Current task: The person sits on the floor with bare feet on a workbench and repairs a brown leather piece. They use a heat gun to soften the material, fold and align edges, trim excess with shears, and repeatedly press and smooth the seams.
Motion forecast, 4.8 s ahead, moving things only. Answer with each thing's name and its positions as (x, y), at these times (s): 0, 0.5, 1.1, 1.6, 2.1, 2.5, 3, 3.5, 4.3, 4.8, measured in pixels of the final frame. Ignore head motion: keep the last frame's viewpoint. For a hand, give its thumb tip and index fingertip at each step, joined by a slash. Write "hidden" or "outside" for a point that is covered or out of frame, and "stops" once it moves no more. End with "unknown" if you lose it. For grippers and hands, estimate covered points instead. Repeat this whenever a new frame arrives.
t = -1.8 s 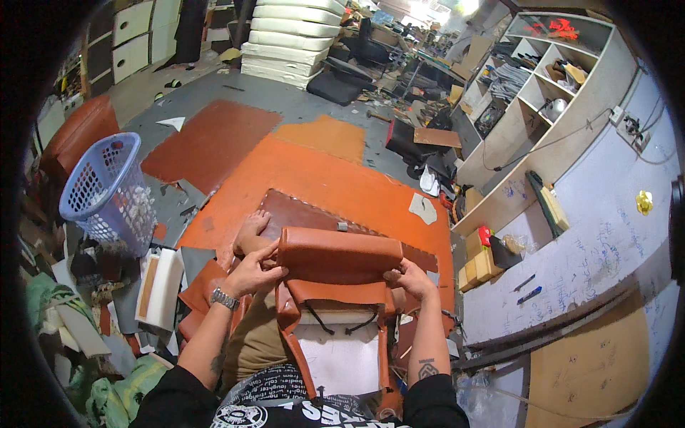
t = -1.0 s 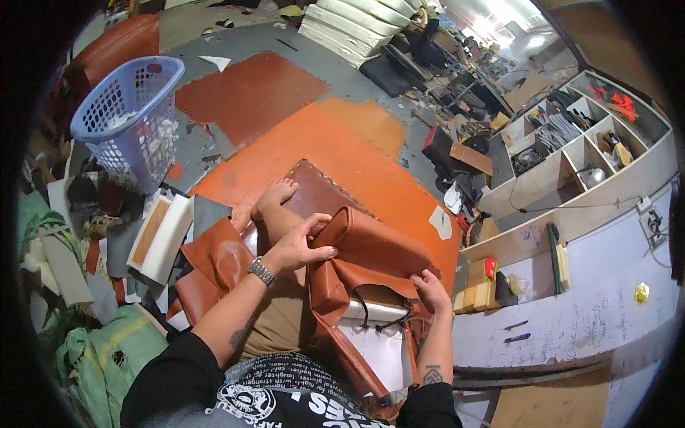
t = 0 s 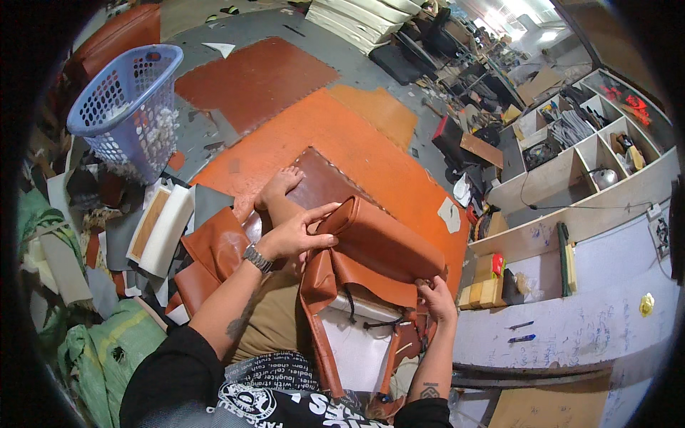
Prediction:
brown leather upholstered piece: (369, 276) (368, 277) (346, 285) (363, 293) (361, 292) (361, 294) (357, 292) (360, 288) (363, 296) (364, 298)
yellow pneumatic staple gun: hidden hidden hidden hidden (398, 373) (342, 361) (405, 353) (435, 331) (416, 333) (411, 331)
left hand: (333, 241)/(335, 205) (329, 244)/(332, 206) (296, 250)/(304, 214) (365, 344)/(400, 308) (361, 337)/(393, 303) (368, 340)/(399, 305) (374, 342)/(401, 311) (380, 344)/(402, 309) (448, 286)/(433, 272) (448, 281)/(441, 270)
right hand: (415, 283)/(417, 275) (412, 283)/(413, 274) (393, 288)/(413, 265) (394, 300)/(410, 272) (392, 303)/(394, 296) (329, 370)/(340, 361) (383, 362)/(387, 355) (414, 347)/(427, 316) (415, 340)/(421, 319) (412, 337)/(416, 318)

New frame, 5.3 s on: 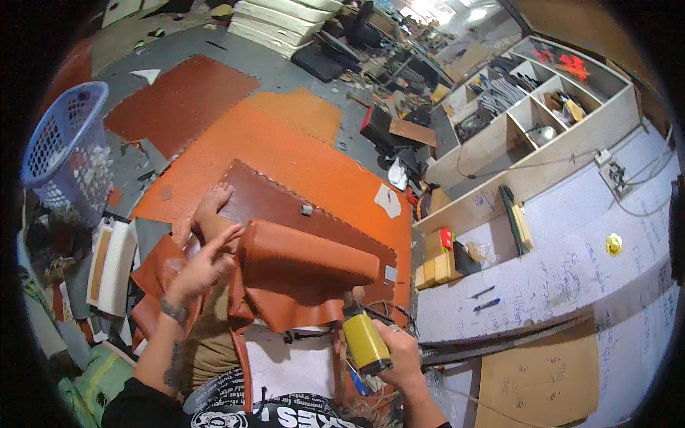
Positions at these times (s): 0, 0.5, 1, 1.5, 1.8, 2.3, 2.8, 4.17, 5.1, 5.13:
brown leather upholstered piece: (296, 292) (280, 281) (277, 283) (280, 279) (284, 278) (284, 277) (290, 278) (311, 297) (300, 298) (299, 298)
yellow pneumatic staple gun: (367, 341) (301, 327) (303, 319) (298, 319) (281, 320) (267, 314) (262, 311) (404, 330) (377, 335) (377, 335)
left hand: (233, 254)/(235, 224) (259, 288)/(238, 253) (244, 285)/(236, 282) (243, 271)/(241, 228) (247, 273)/(251, 229) (247, 269)/(252, 229) (266, 213)/(287, 224) (300, 307)/(305, 255) (267, 325)/(275, 302) (264, 325)/(273, 302)
right hand: (359, 355)/(366, 321) (315, 342)/(310, 305) (318, 335)/(312, 298) (317, 333)/(306, 298) (307, 325)/(291, 294) (294, 321)/(281, 289) (285, 321)/(281, 291) (390, 336)/(389, 334) (363, 350)/(359, 337) (362, 351)/(359, 337)

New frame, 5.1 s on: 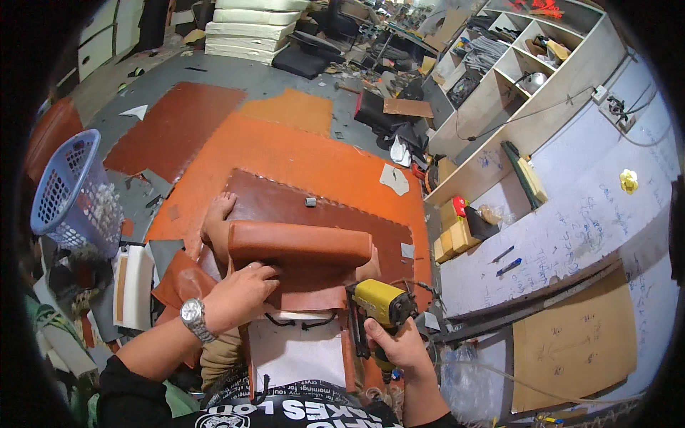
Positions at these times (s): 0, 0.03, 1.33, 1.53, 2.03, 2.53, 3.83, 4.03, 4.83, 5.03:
brown leather upholstered piece: (300, 278) (299, 278) (296, 257) (297, 258) (295, 260) (298, 265) (297, 268) (300, 269) (292, 267) (290, 268)
yellow pneumatic staple gun: (379, 305) (378, 304) (305, 349) (305, 349) (305, 349) (302, 346) (362, 274) (396, 274) (347, 271) (342, 268)
left hand: (270, 309)/(276, 285) (268, 308)/(274, 286) (264, 287)/(273, 274) (271, 287)/(278, 272) (291, 298)/(284, 270) (294, 318)/(287, 269) (289, 312)/(292, 278) (312, 304)/(323, 276) (309, 327)/(310, 294) (250, 269)/(233, 245)
right hand: (365, 322)/(364, 310) (363, 323)/(363, 310) (301, 283)/(300, 277) (303, 285)/(302, 280) (304, 299)/(296, 282) (302, 369)/(309, 335) (365, 304)/(359, 287) (393, 303)/(387, 285) (350, 298)/(358, 283) (343, 293)/(354, 281)

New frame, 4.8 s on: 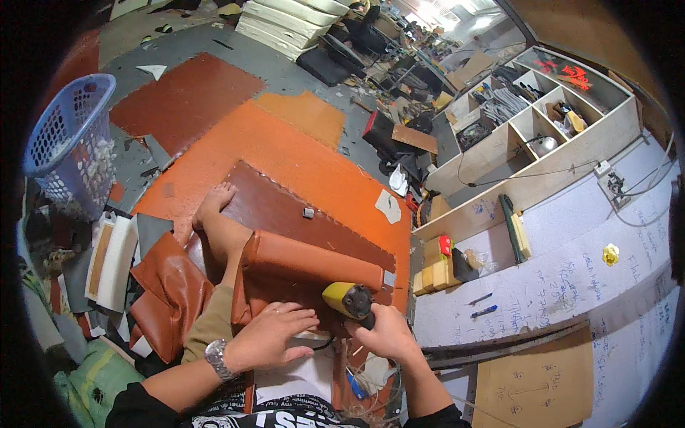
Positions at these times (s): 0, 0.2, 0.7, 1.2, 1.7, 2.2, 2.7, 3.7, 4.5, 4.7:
brown leather upholstered piece: (300, 289) (298, 291) (297, 284) (296, 287) (300, 294) (296, 293) (280, 292) (321, 302) (318, 293) (317, 293)
yellow pneumatic staple gun: (351, 302) (347, 298) (310, 295) (308, 294) (385, 323) (355, 359) (300, 376) hidden hidden hidden
left hand: (308, 350)/(314, 319) (257, 284)/(241, 255) (251, 280)/(252, 239) (250, 288)/(249, 241) (235, 270)/(239, 257) (236, 287)/(229, 266) (245, 280)/(228, 249) (314, 351)/(330, 320) (346, 318)/(348, 312) (346, 323)/(349, 317)
right hand: (351, 327)/(357, 313) (346, 323)/(353, 311) (310, 323)/(319, 308) (310, 321)/(318, 308) (373, 345)/(373, 326) (349, 370)/(350, 364) (293, 380)/(294, 377) (329, 351)/(337, 350) (390, 331)/(400, 306) (384, 328)/(391, 303)

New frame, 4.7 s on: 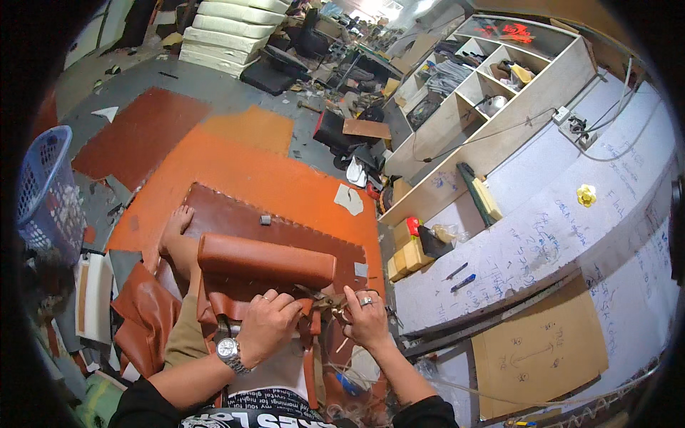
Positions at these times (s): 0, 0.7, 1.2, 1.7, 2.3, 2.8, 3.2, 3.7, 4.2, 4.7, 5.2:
brown leather upholstered piece: (262, 289) (262, 290) (261, 292) (253, 294) (249, 293) stops
metal shears: (331, 302) (331, 304) (319, 305) (307, 294) (280, 292) (278, 297) (281, 299) (280, 300) (275, 299) (267, 300) (268, 297)
left hand: (298, 315)/(299, 308) (288, 302)/(287, 295) (298, 311)/(297, 305) (302, 312)/(299, 305) (304, 322)/(302, 308) (214, 319)/(223, 284) (225, 331)/(229, 282) (229, 314)/(236, 285) (221, 299)/(222, 281) (216, 290)/(218, 278) (217, 312)/(219, 291)
right hand: (349, 317)/(348, 290) (352, 316)/(350, 293) (331, 312)/(331, 302) (322, 311)/(322, 302) (293, 314)/(293, 298) (290, 311)/(283, 293) (288, 314)/(283, 293) (284, 317)/(280, 292) (286, 315)/(281, 287) (277, 307)/(275, 288) (276, 307)/(280, 295)

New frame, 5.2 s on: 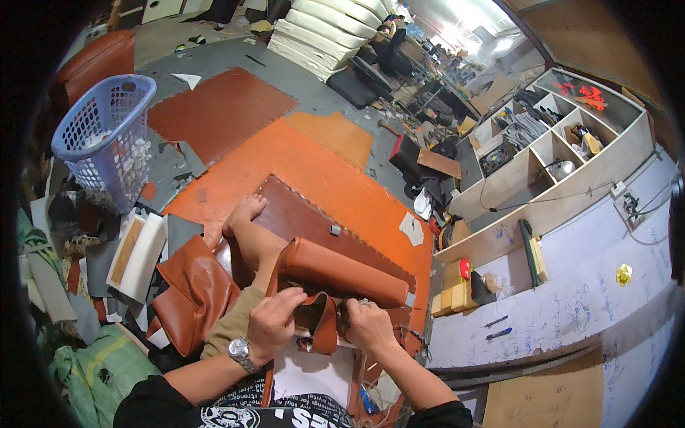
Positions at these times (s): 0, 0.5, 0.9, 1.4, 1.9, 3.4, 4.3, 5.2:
brown leather upholstered piece: (329, 300) (323, 300) (322, 299) (321, 300) (325, 298) (334, 312) (333, 313) (334, 329)
metal shears: (338, 308) (344, 316) (333, 305) (328, 303) (298, 295) hidden hidden hidden
left hand: (291, 312)/(303, 295) (295, 315)/(309, 300) (299, 318)/(313, 303) (297, 319)/(313, 304) (296, 317)/(310, 304) (296, 272)/(295, 241) (343, 302)/(330, 275) (354, 308)/(344, 268)
right hand: (342, 319)/(350, 309) (350, 323)/(354, 309) (345, 318)/(346, 305) (341, 314)/(341, 306) (333, 311)/(333, 303) (373, 332)/(366, 321) (352, 319)/(336, 316) (359, 328)/(343, 327)

